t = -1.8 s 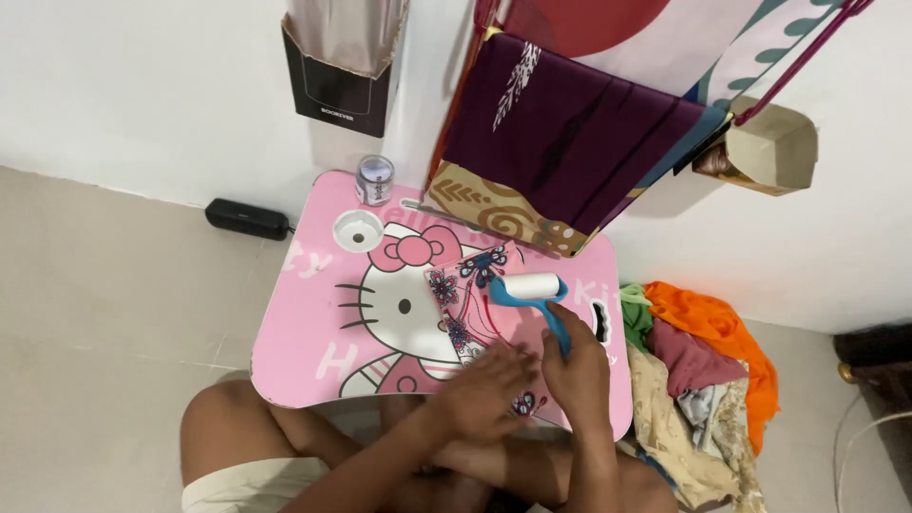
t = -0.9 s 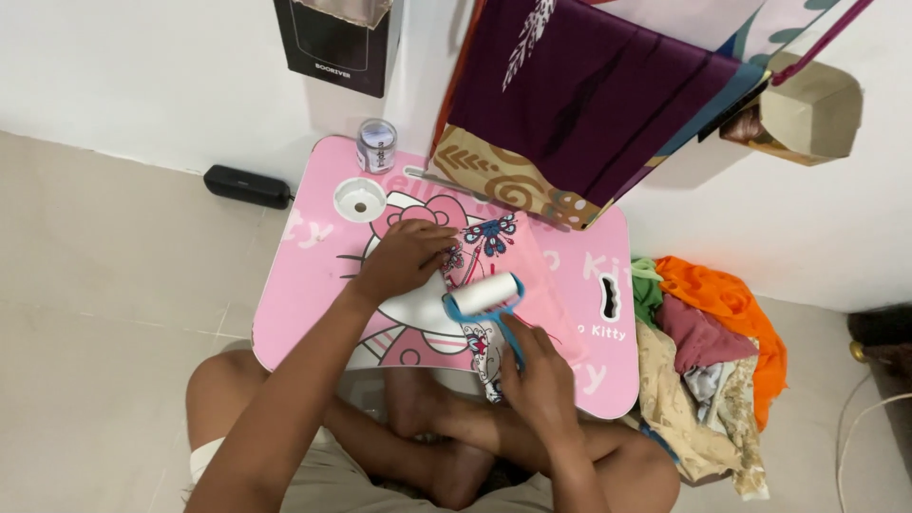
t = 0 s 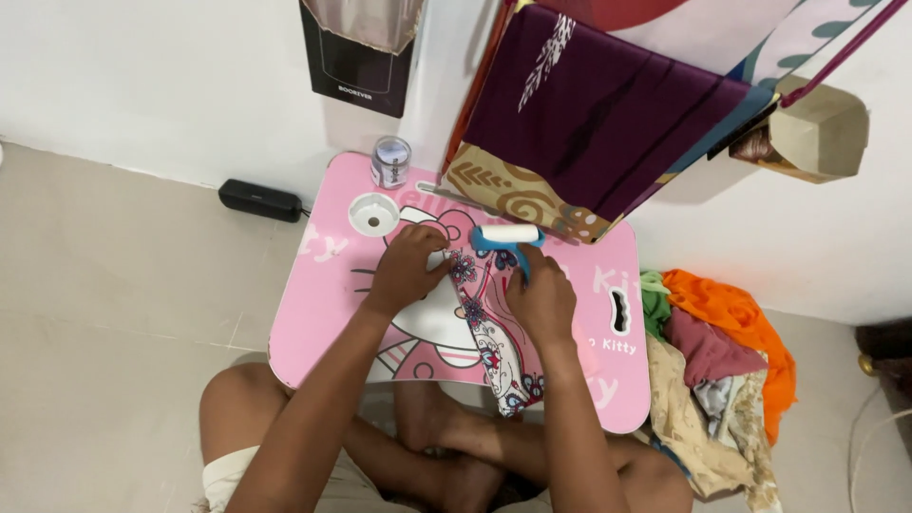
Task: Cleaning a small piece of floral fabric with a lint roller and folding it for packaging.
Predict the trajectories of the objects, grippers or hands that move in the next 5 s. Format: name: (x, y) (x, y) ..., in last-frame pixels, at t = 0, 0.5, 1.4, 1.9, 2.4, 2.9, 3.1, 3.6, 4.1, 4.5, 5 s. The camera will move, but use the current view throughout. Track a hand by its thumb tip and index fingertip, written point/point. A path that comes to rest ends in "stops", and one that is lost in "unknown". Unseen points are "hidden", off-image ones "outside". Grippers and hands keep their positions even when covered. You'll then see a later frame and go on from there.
blue-handled lint roller: (512, 245) (498, 242) (500, 309) (577, 337) (585, 326) (486, 328) (539, 352) (524, 278) (598, 320) (540, 278) (584, 311)
pink floral fabric: (510, 316) (510, 316) (510, 316) (506, 321) (524, 323) (496, 296) stops
left hand: (454, 266)/(448, 249) (452, 262)/(449, 239) (451, 259)/(447, 250) (428, 291)/(418, 290) (510, 279)/(512, 250) (463, 263)/(457, 227) stops
right hand: (519, 273)/(519, 249) (506, 274)/(506, 249) (515, 345)/(509, 315) (597, 377)/(593, 343) (609, 359)/(596, 329) (515, 351)/(499, 325) (573, 378)/(554, 353) (548, 301)/(539, 278) (628, 346)/(618, 322) (566, 298)/(555, 279) (613, 337)/(600, 313)

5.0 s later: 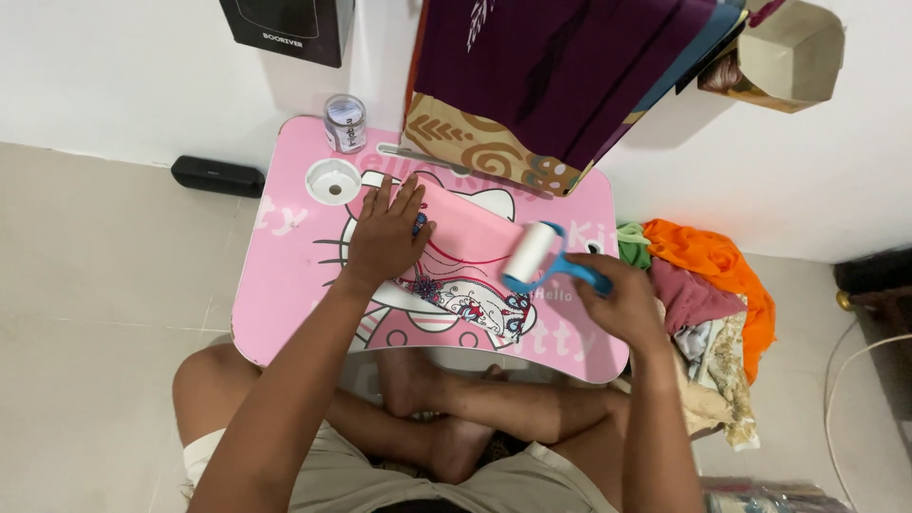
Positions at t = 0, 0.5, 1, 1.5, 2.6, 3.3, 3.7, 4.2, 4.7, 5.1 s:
blue-handled lint roller: (551, 262) (541, 303) (487, 296) (514, 303) (472, 290) (491, 255) (567, 289) (544, 255) (625, 301) (545, 240)
pink floral fabric: (462, 261) (462, 261) (462, 261) (462, 261) (462, 261) (462, 261) (462, 261) (462, 261) (454, 268) (423, 261)
left hand: (434, 222)/(422, 186) (434, 222)/(420, 186) (433, 222)/(420, 187) (432, 222)/(419, 186) (429, 225)/(415, 188) (431, 224)/(417, 187) (433, 225)/(418, 188) (433, 225)/(418, 189) (427, 229)/(422, 191) (539, 314)/(533, 259)
right hand: (582, 286)/(567, 263) (572, 326)/(556, 303) (520, 316)/(503, 292) (541, 328)/(527, 303) (502, 313)/(485, 290) (520, 279)/(505, 255) (597, 310)/(586, 288) (572, 277)/(561, 256) (642, 330)/(648, 305) (567, 276)/(567, 250)

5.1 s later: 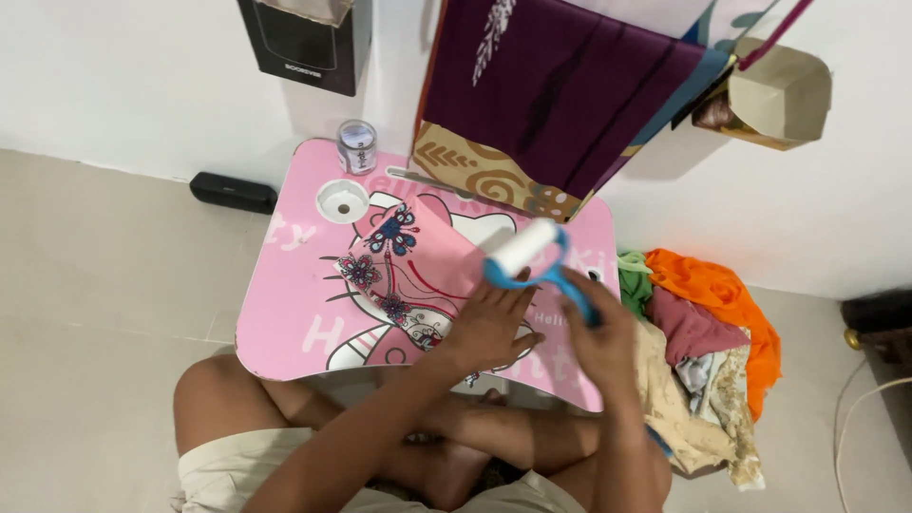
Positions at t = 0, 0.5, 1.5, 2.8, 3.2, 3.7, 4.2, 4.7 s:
blue-handled lint roller: (542, 268) (425, 234) (367, 272) (404, 239) (394, 210) (432, 226) (458, 229) (425, 312)
pink floral fabric: (425, 285) (415, 282) (415, 282) (415, 282) (415, 282) (415, 282) (415, 282) (443, 283)
left hand: (538, 341)/(532, 286) (528, 337)/(513, 304) (531, 350)/(521, 287) (531, 353)/(517, 295) (526, 346)/(508, 293) (518, 345)/(507, 315) (492, 310)/(494, 278) (406, 259)/(406, 224)
right hand: (563, 303)/(563, 278) (450, 256)/(440, 235) (392, 296)/(388, 276) (433, 262)/(420, 240) (424, 236)/(410, 212) (457, 248)/(448, 228) (487, 263)/(481, 235) (451, 343)/(439, 315)

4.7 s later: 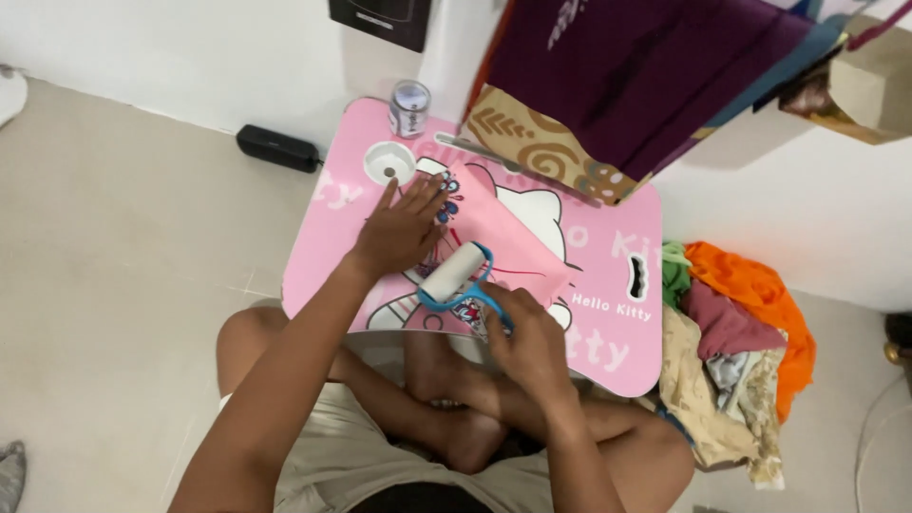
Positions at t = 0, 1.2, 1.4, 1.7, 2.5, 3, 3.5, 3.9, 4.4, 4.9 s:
blue-handled lint roller: (466, 285) outside outside (884, 128) (877, 148) stops
pink floral fabric: (482, 256) (481, 263) (476, 256) (468, 265) (476, 288) (480, 308) (482, 316) (486, 301) (479, 278) (480, 279)
left hand: (446, 229)/(448, 192) (433, 231)/(432, 189) (428, 230)/(421, 189) (482, 305)/(504, 285) (473, 394)/(497, 361) (441, 350)/(470, 324) (408, 354)/(464, 341) (412, 337)/(461, 316) (440, 260)/(429, 280) (446, 273)/(421, 237)
right hand: (490, 319)/(480, 290) (849, 259)/outside (894, 180)/outside (852, 175)/(904, 135) (525, 372)/(513, 317) (527, 384)/(506, 346) (529, 385)/(509, 345) (546, 345)/(529, 334) (531, 273)/(533, 294) (525, 305)/(542, 267)

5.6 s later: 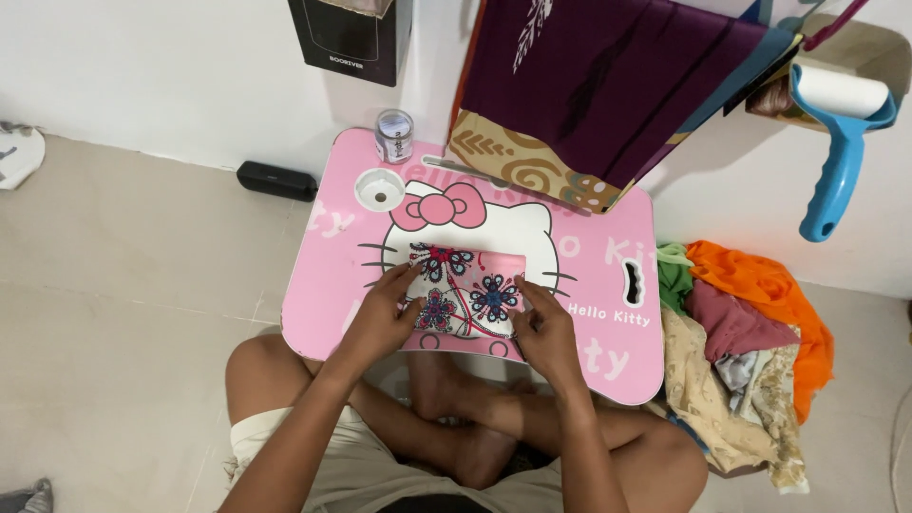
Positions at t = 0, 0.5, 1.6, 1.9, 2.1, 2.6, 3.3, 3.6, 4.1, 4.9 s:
blue-handled lint roller: (844, 135) (844, 135) (844, 135) (844, 135) (844, 135) (844, 135) (844, 135) (844, 135) (844, 135) outside
pink floral fabric: (466, 291) (466, 292) (465, 290) (464, 289) (464, 289) (464, 289) (475, 287) (508, 286) (547, 290) (547, 291)
left hand: (423, 303)/(422, 267) (422, 299)/(419, 261) (445, 282)/(444, 257) (465, 287)/(453, 251) (465, 289)/(453, 251) (461, 291)/(455, 250) (439, 275)/(429, 248) (468, 328)/(457, 296) (540, 362)/(543, 320) (536, 341)/(569, 316)
right hand: (513, 315)/(515, 279) (514, 311)/(514, 279) (491, 289)/(498, 260) (466, 288)/(480, 254) (465, 289)/(484, 255) (483, 291)/(514, 260) (497, 339)/(512, 307) (555, 284)/(579, 252) (719, 293)/(756, 275) outside

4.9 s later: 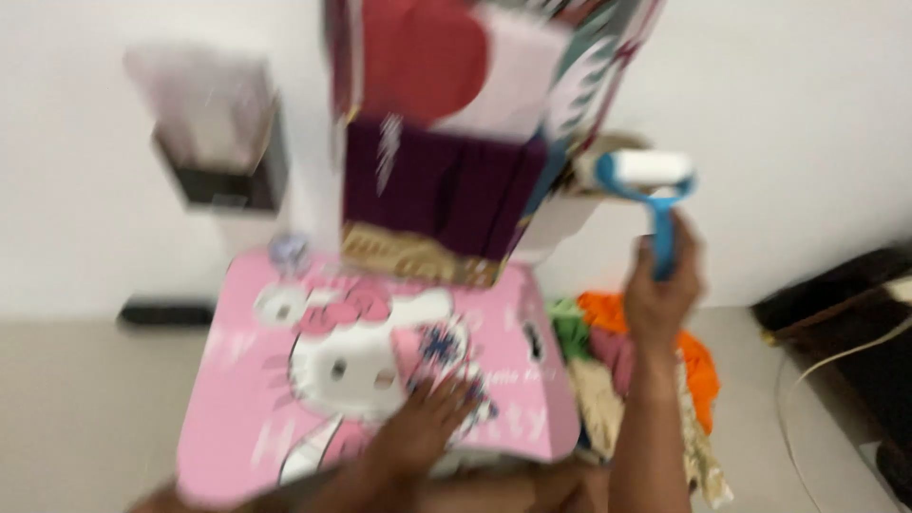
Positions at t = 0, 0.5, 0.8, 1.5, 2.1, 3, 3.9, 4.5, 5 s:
blue-handled lint roller: (654, 202) (436, 379) (420, 349) (446, 342) (426, 361) (407, 343) (448, 350) (419, 348) (412, 346)
pink floral fabric: (445, 370) (425, 368) (414, 367) stops
left hand: (451, 421)/(474, 388) (449, 430)/(456, 410) (460, 428)/(444, 438) (474, 436)/(473, 424) (463, 435)/(473, 423) (459, 435)/(491, 401) (467, 428)/(473, 417) (464, 430)/(472, 413) (454, 447)/(477, 408)
right hand: (654, 246)/(682, 218) (448, 413)/(442, 378) (429, 377)/(419, 349) (456, 370)/(449, 342) (434, 391)/(428, 361) (417, 369)/(408, 342) (459, 378)/(451, 349) (429, 374)/(422, 347) (425, 380)/(419, 347)

